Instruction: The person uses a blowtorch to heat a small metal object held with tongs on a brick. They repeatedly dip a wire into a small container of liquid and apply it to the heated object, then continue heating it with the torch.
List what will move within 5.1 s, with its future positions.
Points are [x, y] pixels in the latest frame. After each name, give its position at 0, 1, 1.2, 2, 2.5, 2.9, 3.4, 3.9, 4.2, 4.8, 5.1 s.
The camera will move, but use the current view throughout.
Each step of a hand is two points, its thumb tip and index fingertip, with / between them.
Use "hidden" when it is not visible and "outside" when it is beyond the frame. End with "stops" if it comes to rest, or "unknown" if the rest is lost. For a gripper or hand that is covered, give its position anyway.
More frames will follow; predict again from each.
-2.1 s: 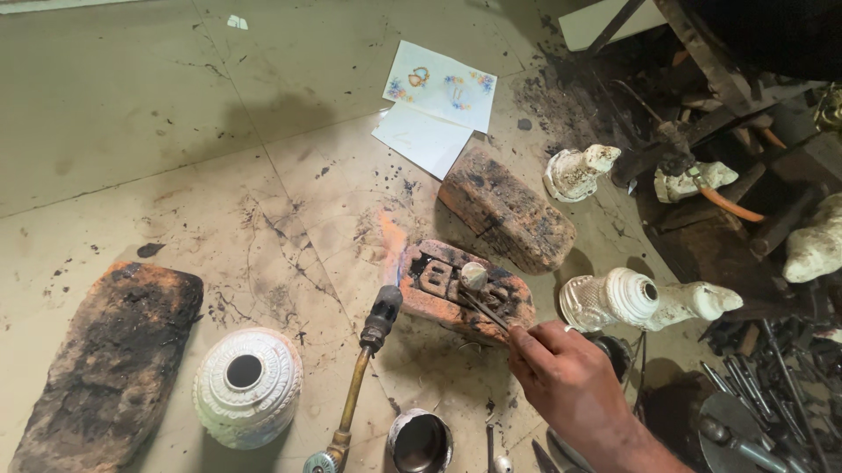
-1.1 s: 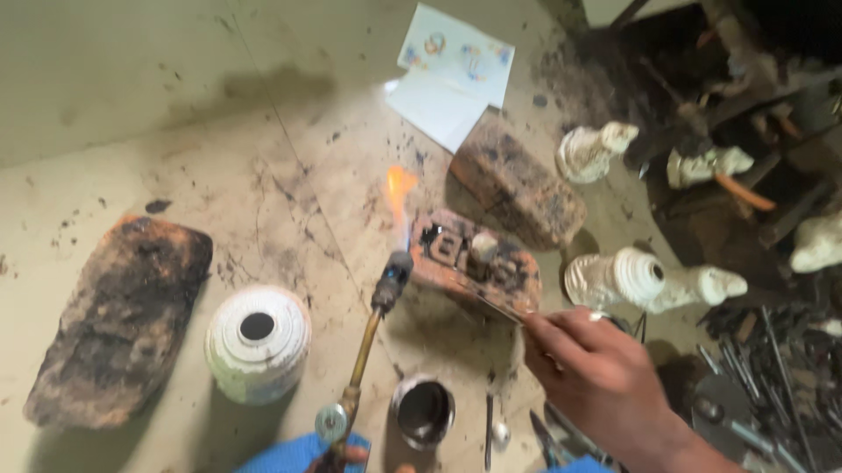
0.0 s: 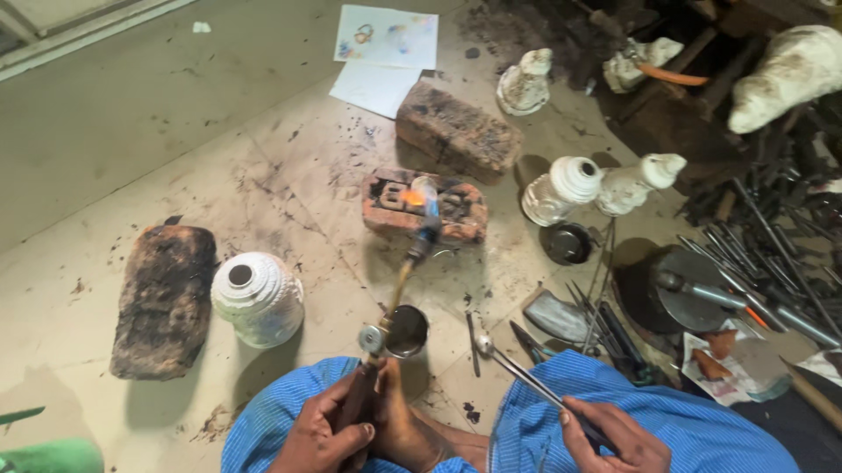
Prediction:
brass blowtorch with brown handle: [379, 339] [403, 286] [394, 297] stops
long steel tweezers: [546, 393] [552, 352] [502, 316] [652, 400] [766, 446] outside outside outside outside outside outside
small steel cup of dark liquid: [405, 331] [405, 331] [405, 331] [479, 313] [540, 444] [535, 459] [543, 457] [552, 462] [555, 466] [561, 469] outside
left hand: [372, 426]/[379, 365] [402, 327]/[374, 293] [475, 375]/[478, 344] [473, 333]/[475, 284] outside/[535, 384] outside/[524, 405] outside/[531, 404] outside/[535, 402] outside/[541, 404] outside/[549, 409] outside/[548, 410]
right hand: [564, 413]/[569, 396] [565, 374]/[560, 350] [530, 340]/[527, 319] [682, 423]/[687, 413] [820, 440]/[807, 431] outside outside outside outside outside outside

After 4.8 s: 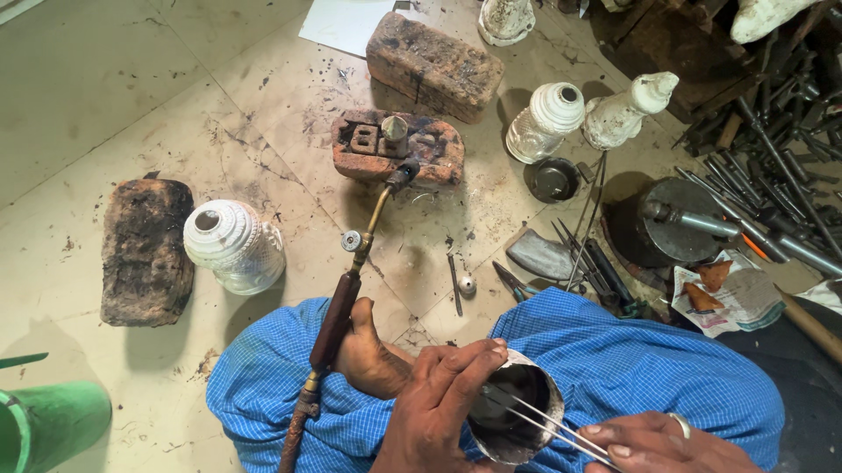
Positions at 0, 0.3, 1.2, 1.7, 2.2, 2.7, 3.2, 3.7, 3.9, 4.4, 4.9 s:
long steel tweezers: [581, 444] [581, 443] [586, 425] [609, 309] [482, 171] [490, 169] [594, 368] [531, 387] [519, 387] [514, 383] [553, 368]
small steel cup of dark liquid: [513, 409] [517, 414] [504, 401] [452, 358] [461, 370] [458, 369] [446, 360] stops
left hand: [520, 451]/[496, 350] [533, 455]/[496, 350] [518, 445]/[484, 339] [471, 387]/[432, 315] [412, 345]/[383, 302] [406, 342]/[380, 300] [459, 397]/[432, 316] [465, 390]/[440, 311] stops
right hand: outside/[611, 435] outside/[606, 428] [615, 445]/[622, 421] [605, 310]/[608, 294] [480, 173]/[480, 165] [487, 174]/[489, 161] [586, 373]/[585, 353] [520, 398]/[529, 377] [508, 395]/[514, 374] [505, 391]/[511, 375] [554, 373]/[560, 363]

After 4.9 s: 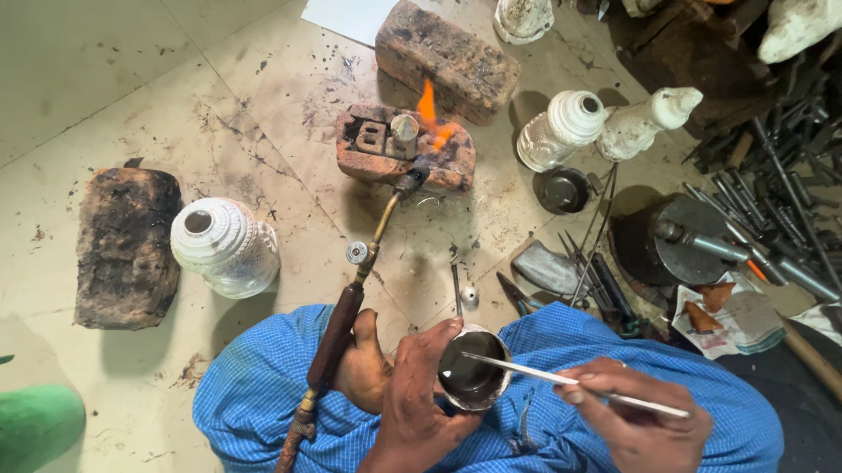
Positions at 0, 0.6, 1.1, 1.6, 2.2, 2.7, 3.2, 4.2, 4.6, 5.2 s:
long steel tweezers: [576, 384] [554, 413] [533, 405] [538, 402] [550, 408] [538, 407] [538, 418] [535, 410] [534, 403] [532, 399]
right hand: [576, 388]/[585, 378] [533, 411]/[544, 396] [523, 409]/[535, 392] [524, 406]/[533, 390] [533, 407]/[543, 394] [519, 405]/[529, 392] [523, 417]/[536, 406] [521, 416]/[534, 403] [521, 410]/[536, 394] [525, 407]/[531, 389]

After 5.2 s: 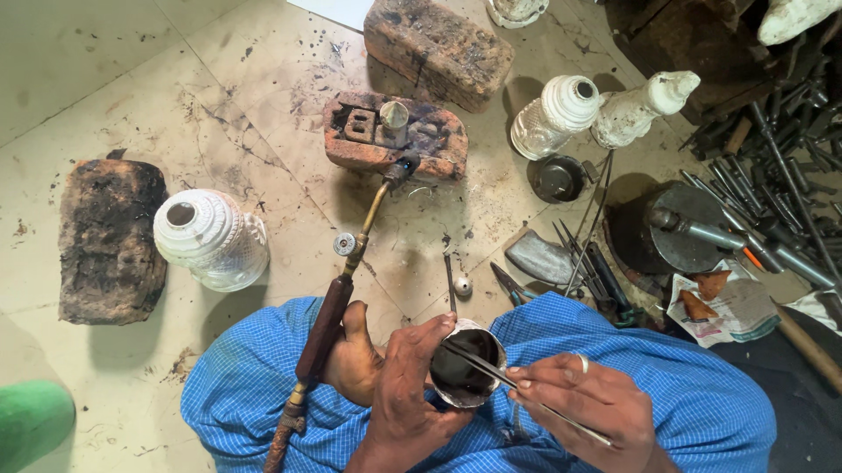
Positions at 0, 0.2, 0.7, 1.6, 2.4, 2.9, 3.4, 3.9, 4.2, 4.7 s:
long steel tweezers: [526, 393] [529, 389] [570, 377] [512, 165] [580, 269] [556, 329] [624, 369] [581, 393] [574, 398] [569, 404]
small steel cup of dark liquid: [466, 364] [467, 363] [464, 360] [459, 357] [466, 275] [484, 286] [492, 351] [497, 359] stops
left hand: [478, 396]/[449, 317] [479, 395]/[448, 315] [479, 389]/[445, 312] [463, 394]/[438, 313] [468, 306]/[449, 242] [488, 320]/[468, 249] [494, 394]/[482, 302] [497, 399]/[491, 312] stops
right hand: [519, 401]/[525, 383] [518, 398]/[525, 379] [573, 376]/[582, 363] [511, 163]/[516, 156] [581, 278]/[584, 262] [551, 337]/[556, 317] [622, 379]/[626, 356] [574, 403]/[573, 382] [564, 406]/[564, 386] [561, 411]/[562, 390]

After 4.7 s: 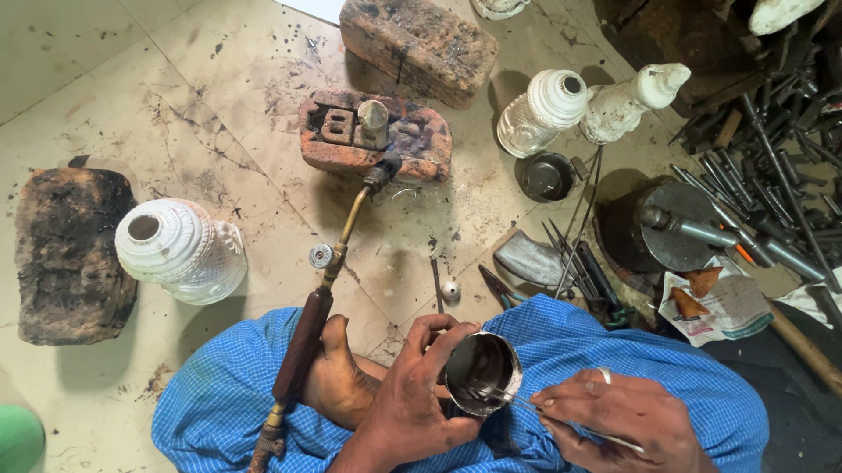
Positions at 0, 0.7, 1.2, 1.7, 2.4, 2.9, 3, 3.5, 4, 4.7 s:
long steel tweezers: [555, 419] [578, 389] [583, 421] [550, 394] [549, 394] [577, 386] [623, 353] [495, 179] [584, 218] [529, 389]
small steel cup of dark liquid: [483, 373] [476, 371] [475, 360] [477, 363] [477, 364] [471, 354] [472, 352] [468, 352] [466, 353] [471, 347]
left hand: [482, 416]/[474, 323] [478, 415]/[468, 321] [482, 399]/[468, 319] [479, 402]/[467, 320] [480, 404]/[467, 318] [479, 396]/[457, 309] [478, 393]/[456, 307] [471, 393]/[454, 310] [474, 390]/[453, 308] [479, 387]/[459, 308]
right hand: [547, 426]/[548, 405] [575, 403]/[578, 375] [568, 423]/[574, 405] [542, 402]/[549, 380] [544, 400]/[550, 384] [579, 387]/[587, 369] [609, 348]/[615, 329] [496, 184]/[497, 172] [585, 229]/[589, 217] [524, 396]/[530, 379]

